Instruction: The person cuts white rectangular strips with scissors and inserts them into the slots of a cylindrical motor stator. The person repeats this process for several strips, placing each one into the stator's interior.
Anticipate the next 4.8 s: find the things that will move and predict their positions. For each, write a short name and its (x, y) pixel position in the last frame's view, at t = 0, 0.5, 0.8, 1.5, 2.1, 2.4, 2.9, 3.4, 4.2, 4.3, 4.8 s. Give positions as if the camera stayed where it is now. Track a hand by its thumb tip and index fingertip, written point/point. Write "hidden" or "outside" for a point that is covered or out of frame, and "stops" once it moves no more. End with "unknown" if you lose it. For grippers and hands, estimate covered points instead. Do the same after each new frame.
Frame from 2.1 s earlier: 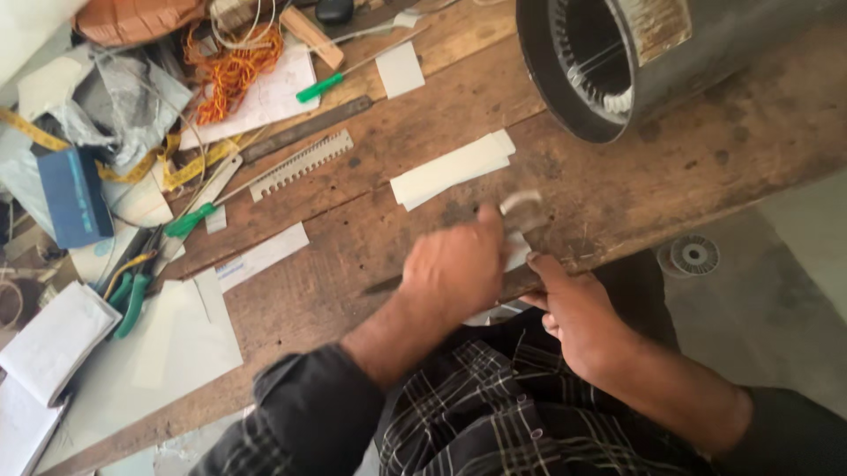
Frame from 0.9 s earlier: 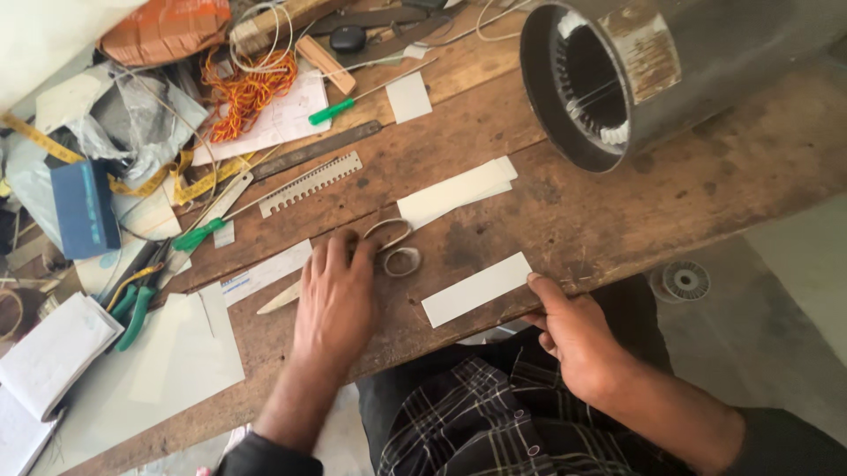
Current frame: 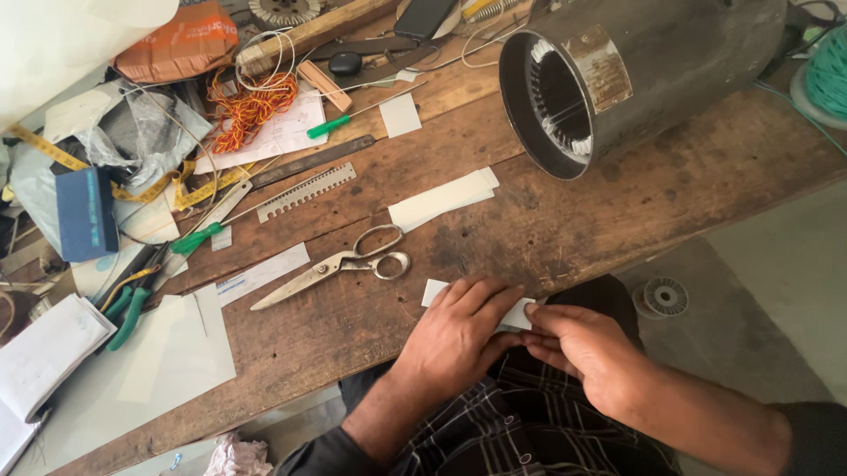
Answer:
white rectangular strip: (479, 304) (497, 283) (518, 199) (553, 121) (554, 126) (553, 125) (551, 124) (548, 123) (548, 123) (551, 124) hidden
left hand: (517, 342)/(515, 288) (526, 311)/(532, 267) (536, 209)/(531, 175) (552, 125)/(547, 122) (557, 135)/(541, 114) (546, 127)/(539, 87) (554, 125)/(541, 119) (557, 127)/(539, 121) (547, 134)/(530, 126) (551, 128)/(537, 125) (551, 126)/(542, 130)
right hand: (539, 311)/(526, 318) (545, 286)/(539, 284) (595, 239)/(585, 249) (750, 140)/(734, 148) (666, 50)/(682, 78) (611, 55)/(668, 72) (617, 59)/(694, 70) (614, 61)/(694, 66) (614, 65)/(693, 71) (611, 63)/(680, 65) (612, 67)/(695, 72)

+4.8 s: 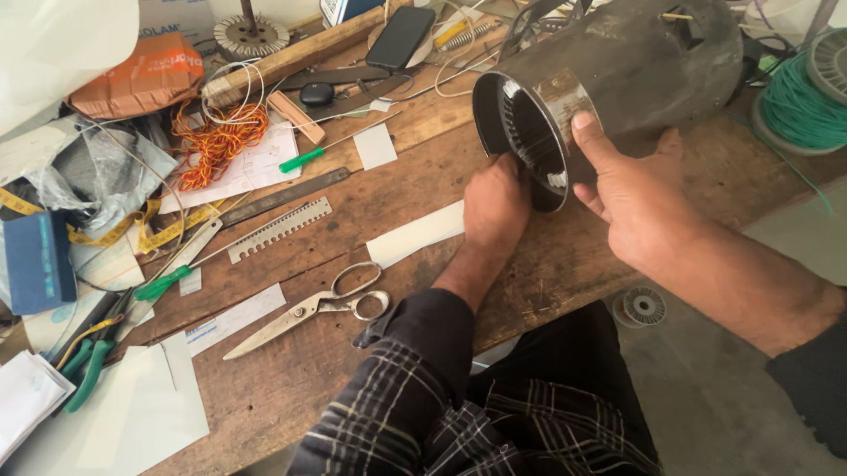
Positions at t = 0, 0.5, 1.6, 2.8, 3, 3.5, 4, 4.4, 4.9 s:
white rectangular strip: (420, 231) (420, 231) (436, 248) (519, 369) (491, 363) (492, 381) stops
left hand: (525, 170)/(516, 173) (522, 172)/(520, 173) (467, 288)/(425, 246) (451, 334)/(453, 325) (442, 336)/(434, 327) (432, 352)/(435, 346) (432, 350)/(439, 346) (435, 345)/(431, 341) (439, 349)/(438, 353)
right hand: (582, 123)/(658, 124) (584, 119)/(657, 122) (572, 253)/(564, 266) (484, 311)/(472, 328) (465, 324)/(458, 332) (457, 347)/(456, 348) stops

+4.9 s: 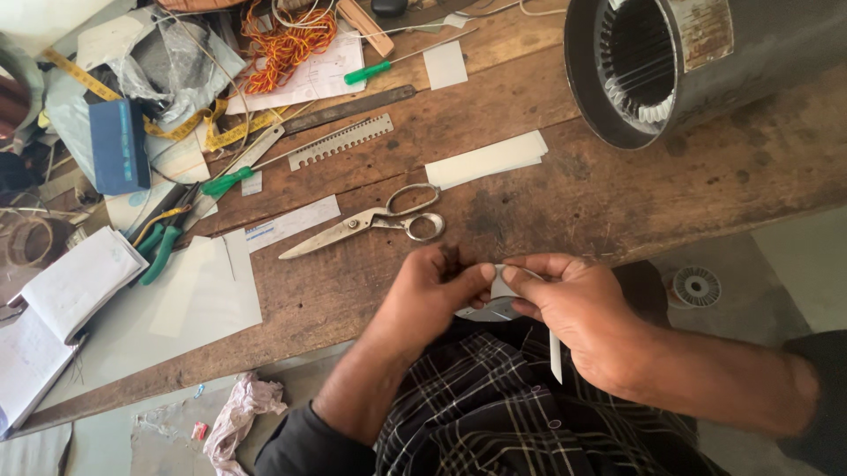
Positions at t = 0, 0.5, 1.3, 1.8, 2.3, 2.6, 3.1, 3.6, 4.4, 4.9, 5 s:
white rectangular strip: (540, 315) (545, 310) (545, 310) (547, 305) (550, 302) (548, 296) (530, 305) (509, 232) (532, 300) (542, 310) (542, 312)
left hand: (492, 272)/(489, 278) (487, 272)/(478, 268) (491, 265)/(483, 261) (488, 258)/(478, 248) (492, 269)/(494, 265) (493, 265)/(493, 260) (479, 249)/(468, 250) (454, 267)/(458, 266) (490, 254)/(482, 249) (490, 263)/(490, 264) (490, 263)/(490, 269)
right hand: (511, 276)/(505, 276) (507, 279)/(499, 277) (505, 275)/(496, 275) (508, 269)/(500, 270) (510, 267)/(506, 269) (510, 263)/(503, 267) (506, 264)/(504, 279) (523, 224)/(524, 225) (515, 250)/(498, 263) (511, 270)/(507, 274) (509, 273)/(504, 277)

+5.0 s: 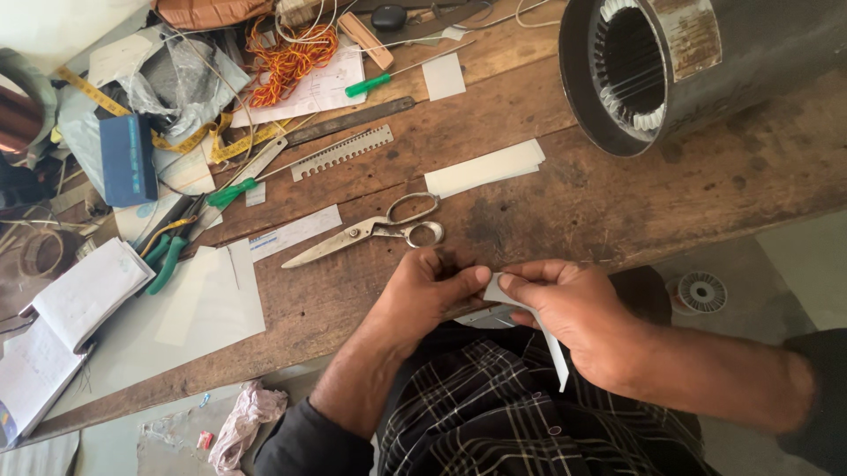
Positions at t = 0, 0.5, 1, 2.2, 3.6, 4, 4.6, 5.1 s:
white rectangular strip: (540, 320) (540, 320) (539, 318) (540, 314) (535, 307) (534, 305) (498, 250) (466, 333)
left hand: (487, 271)/(488, 277) (492, 265)/(492, 266) (488, 268)/(487, 271) (486, 268)/(480, 261) (488, 265)/(478, 262) (482, 259)/(471, 258) (441, 235)/(449, 215) (492, 268)/(482, 268)
right hand: (506, 281)/(503, 284) (506, 273)/(502, 280) (509, 279)/(505, 282) (506, 276)/(506, 277) (507, 270)/(507, 273) (504, 267)/(500, 269) (549, 248)/(548, 262) (509, 272)/(506, 281)

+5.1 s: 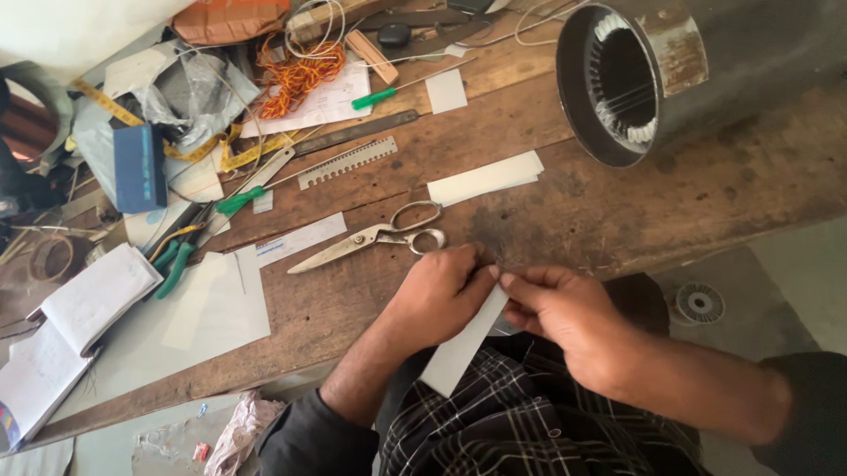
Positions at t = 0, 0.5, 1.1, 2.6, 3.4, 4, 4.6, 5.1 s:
large metal scissors: (365, 238) (367, 246) (399, 226) (478, 261) (474, 257) (479, 259) (456, 258) (419, 285)
white rectangular strip: (467, 337) (494, 312) (485, 285) (523, 271) (524, 273) (526, 268) (512, 273) (523, 269)
left hand: (493, 273)/(483, 273) (399, 241)/(379, 213) (428, 244)/(398, 206) (518, 258)/(496, 241) (523, 253)/(494, 241) (530, 256)/(501, 242) (521, 260)/(479, 225) (468, 273)/(448, 266)
right hand: (509, 278)/(506, 287) (553, 292)/(547, 305) (539, 267)/(530, 290) (541, 276)/(531, 297) (545, 277)/(533, 293) (544, 273)/(536, 298) (542, 279)/(538, 293) (510, 281)/(508, 297)

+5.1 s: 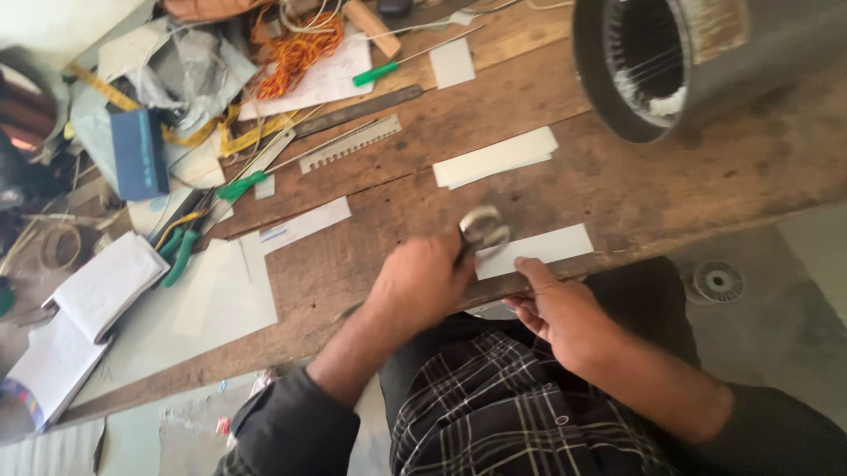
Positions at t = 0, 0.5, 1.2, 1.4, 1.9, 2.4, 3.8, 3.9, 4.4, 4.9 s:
large metal scissors: (423, 272) (425, 286) (417, 293) (409, 277) (402, 273) (428, 264) (402, 274) (401, 273) (411, 285) (396, 281)
white rectangular strip: (533, 251) (532, 251) (530, 250) (528, 251) (527, 250) (520, 294) (520, 245) (520, 245) (522, 245) (505, 253)
left hand: (475, 258)/(454, 250) (469, 271)/(443, 247) (454, 277)/(436, 245) (448, 263)/(430, 247) (452, 248)/(426, 237) (472, 252)/(452, 249) (447, 244)/(420, 233) (448, 250)/(425, 239) (453, 260)/(429, 244) (464, 261)/(418, 238)
right hand: (519, 264)/(517, 280) (486, 284)/(485, 294) (482, 281)/(484, 296) (482, 280)/(484, 295) (483, 283)/(484, 294) (570, 279)/(562, 295) (488, 276)/(495, 303) (484, 271)/(495, 301) (485, 275)/(486, 301) (547, 267)/(542, 282)

